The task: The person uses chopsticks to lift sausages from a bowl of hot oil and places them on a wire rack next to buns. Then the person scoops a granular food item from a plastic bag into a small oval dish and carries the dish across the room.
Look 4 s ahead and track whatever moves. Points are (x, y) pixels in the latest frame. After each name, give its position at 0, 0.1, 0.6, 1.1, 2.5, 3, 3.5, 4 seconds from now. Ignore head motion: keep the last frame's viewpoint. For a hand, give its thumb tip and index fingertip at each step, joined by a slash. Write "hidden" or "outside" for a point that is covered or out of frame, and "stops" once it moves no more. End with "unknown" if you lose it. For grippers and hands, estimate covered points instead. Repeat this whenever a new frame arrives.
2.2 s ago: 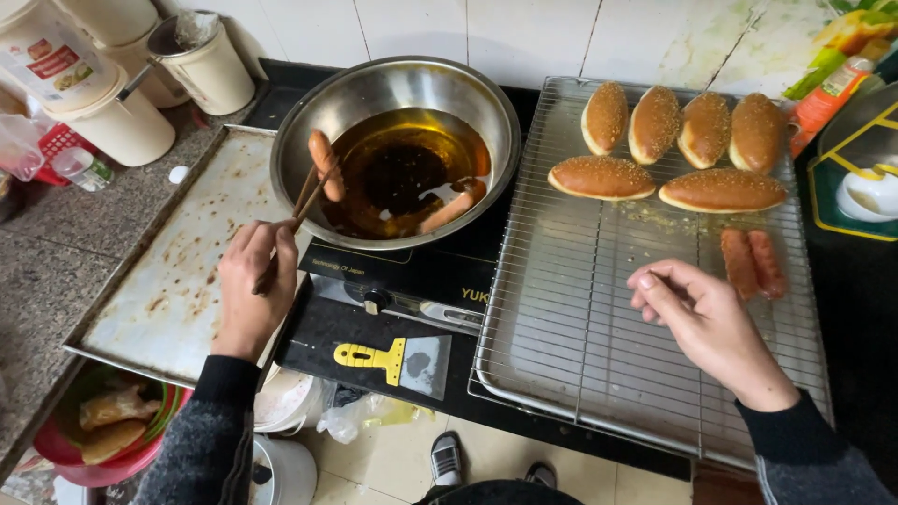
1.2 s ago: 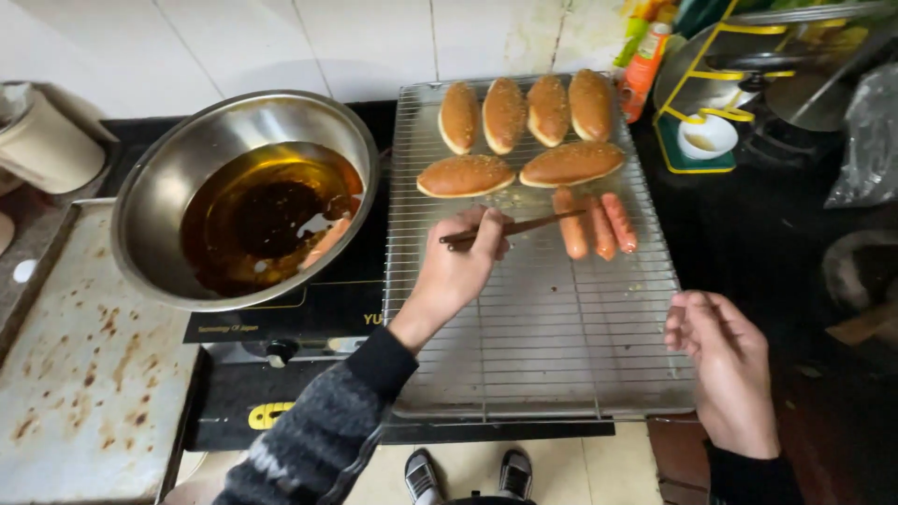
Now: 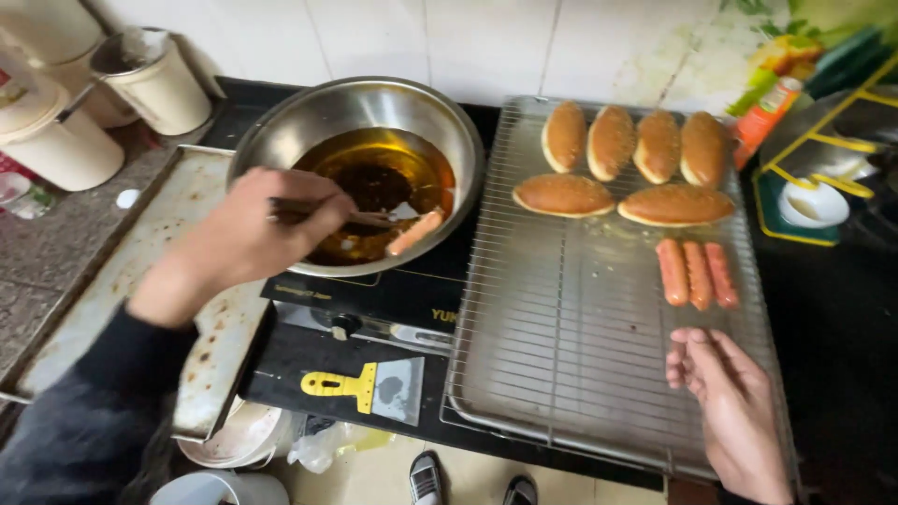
wooden chopsticks: (337, 215) (355, 213) (388, 197) (404, 184) (226, 209) (222, 221) stops
fried sausage: (415, 233) (415, 233) (415, 233) (407, 231) (312, 173) (292, 177) (292, 182) (279, 188)
left hand: (350, 214)/(362, 219) (365, 208)/(378, 214) (401, 183)/(380, 209) (414, 174)/(397, 192) (210, 200)/(233, 213) (203, 219)/(223, 233) (204, 219)/(225, 230) (205, 220)/(221, 242)
right hand: (693, 337)/(674, 339) (685, 336)/(666, 336) (696, 345)/(677, 345) (691, 349)/(671, 348) (663, 337)/(645, 337) stops

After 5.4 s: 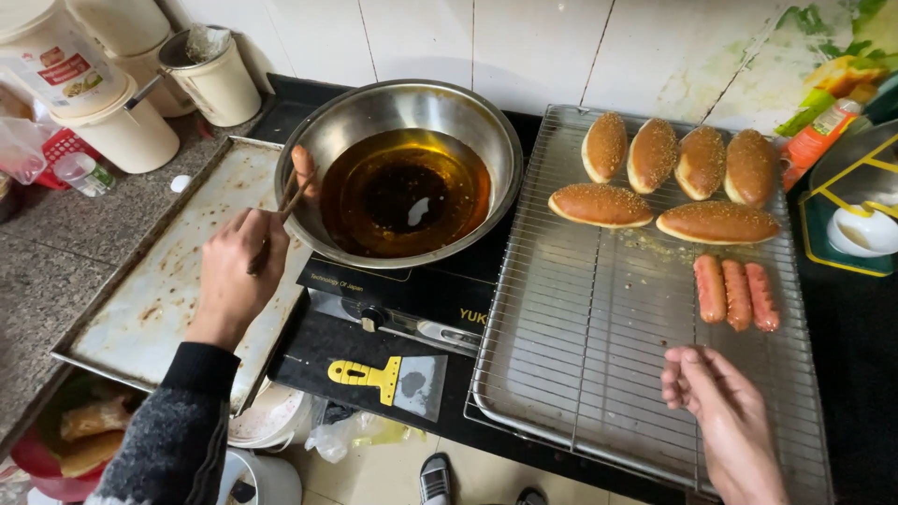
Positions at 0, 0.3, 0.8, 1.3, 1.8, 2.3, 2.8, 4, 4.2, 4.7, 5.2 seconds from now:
wooden chopsticks: (282, 215) (287, 216) (287, 218) (284, 222) (282, 228) (282, 231) (281, 231) (634, 263) (632, 254) (620, 267) (591, 247)
fried sausage: (305, 171) (308, 174) (316, 173) (328, 171) (315, 177) (305, 178) (319, 173) (718, 297) (713, 288) (708, 286) (699, 280)
left hand: (276, 221)/(267, 243) (283, 221)/(276, 242) (281, 224)/(278, 246) (272, 223)/(279, 238) (272, 233)/(280, 243) (275, 239)/(279, 248) (270, 238)/(280, 244) (624, 242)/(629, 269) (630, 229)/(630, 256) (614, 244)/(617, 268) (589, 229)/(598, 245)
right hand: (685, 357)/(666, 357) (684, 359)/(667, 358) (682, 363)/(664, 362) (681, 364)/(663, 363) (684, 368)/(664, 367) (684, 369)/(666, 367) (688, 370)/(668, 368) (793, 432)/(761, 426) (802, 442)/(769, 434) (773, 419)/(742, 416) (735, 396)/(707, 398)

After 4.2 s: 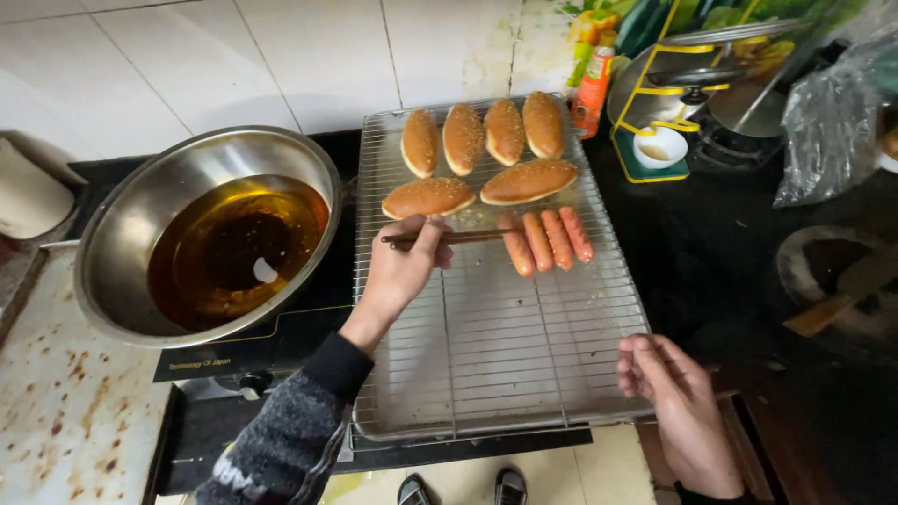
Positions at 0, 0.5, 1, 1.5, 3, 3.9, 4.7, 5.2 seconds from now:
wooden chopsticks: (452, 237) (443, 252) (378, 251) (411, 278) (443, 272) outside (163, 371) (156, 380)
fried sausage: (516, 245) (510, 245) (481, 248) (473, 250) (509, 247) stops
left hand: (439, 216)/(453, 239) (430, 234)/(444, 254) (370, 236)/(397, 245) (411, 259)/(419, 304) (435, 258)/(457, 272) outside (222, 391)/(189, 360) (172, 476)/(118, 450)
right hand: (640, 344)/(619, 347) (612, 334)/(593, 341) (579, 327)/(562, 337) (537, 331)/(524, 338) (558, 341)/(544, 350) (514, 325)/(503, 332) (412, 380)/(406, 388) (361, 457)/(358, 467)

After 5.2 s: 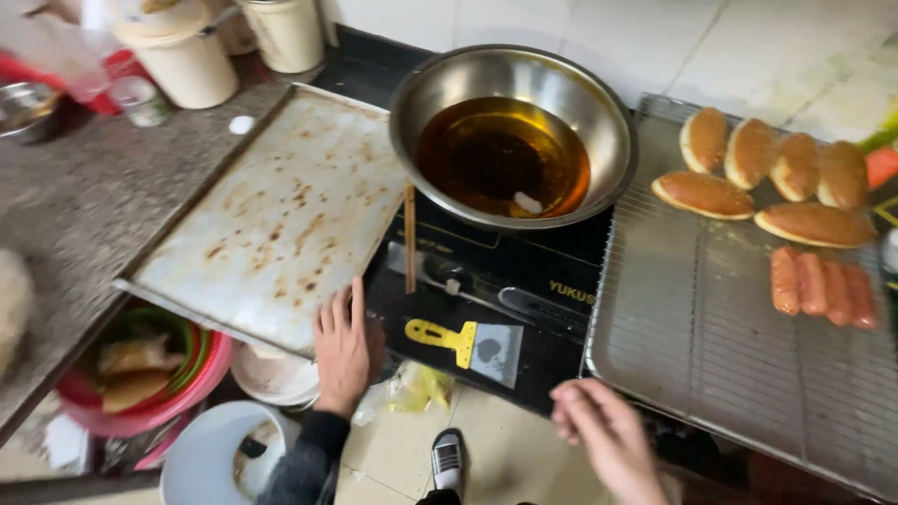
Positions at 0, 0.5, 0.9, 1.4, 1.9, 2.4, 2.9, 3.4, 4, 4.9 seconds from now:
left hand: (378, 322)/(357, 279) outside outside outside outside outside outside outside outside outside
right hand: (570, 393)/(554, 399) outside/(292, 501) outside outside outside outside outside outside/(10, 298) outside outside

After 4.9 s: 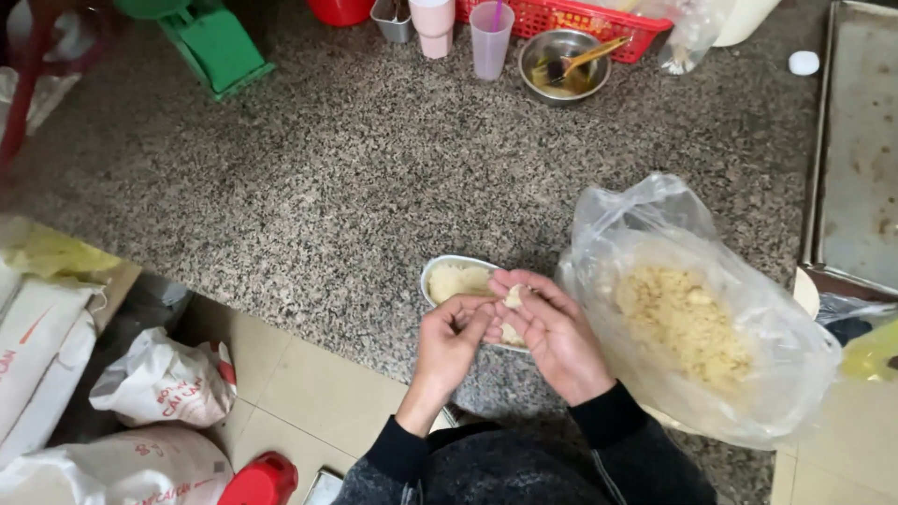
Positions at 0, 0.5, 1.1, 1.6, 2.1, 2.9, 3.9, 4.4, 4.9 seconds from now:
small pale clump of shredded food: (514, 296) (508, 283) (489, 305) (501, 301) (495, 298) (488, 300) (501, 300) (492, 297) (492, 300)
left hand: (490, 310)/(496, 299) (490, 301)/(494, 289) (478, 304)/(484, 301) (462, 293)/(471, 306) (482, 301)/(486, 302) (472, 300)/(479, 300) (454, 290)/(462, 290) (486, 301)/(489, 299) (483, 300)/(486, 301)
right hand: (521, 289)/(511, 272) (517, 278)/(509, 262) (492, 306)/(490, 301) (509, 297)/(502, 300) (509, 294)/(502, 300) (503, 300)/(499, 302) stops

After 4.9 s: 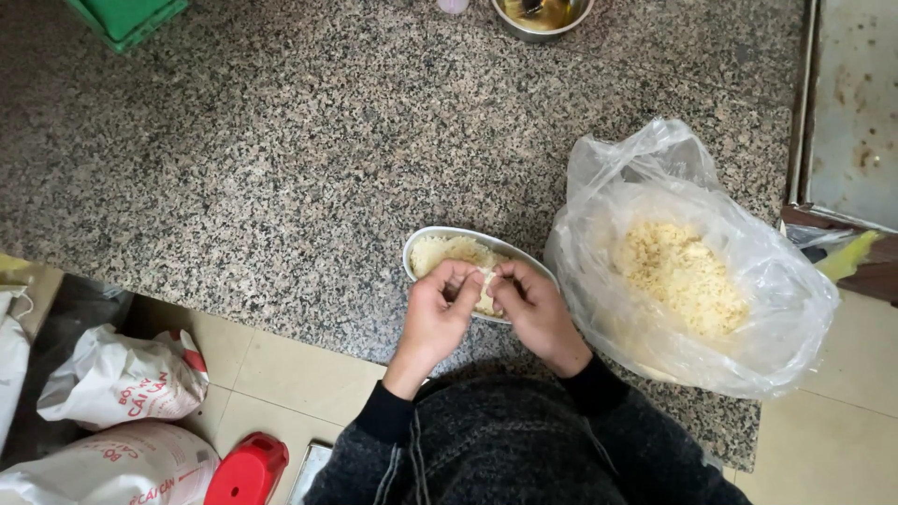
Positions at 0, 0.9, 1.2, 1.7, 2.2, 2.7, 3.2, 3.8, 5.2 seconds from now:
small pale clump of shredded food: (487, 276) (514, 258) (487, 269) (484, 276) (485, 273) (482, 271) (482, 273) hidden hidden
left hand: (478, 279)/(482, 278) (454, 269)/(462, 274) (466, 270)/(473, 276) (463, 268)/(474, 277) (475, 273)/(481, 281) (463, 265)/(472, 274) (460, 266)/(474, 273) (477, 275)/(470, 275) (465, 265)/(473, 263)
right hand: (496, 280)/(489, 281) (522, 258)/(512, 263) (505, 269)/(498, 274) (495, 273)/(488, 279) (483, 275)/(480, 278) (498, 270)/(497, 280) (497, 273)/(490, 280) (499, 273)/(504, 273) (506, 282)/(490, 251)

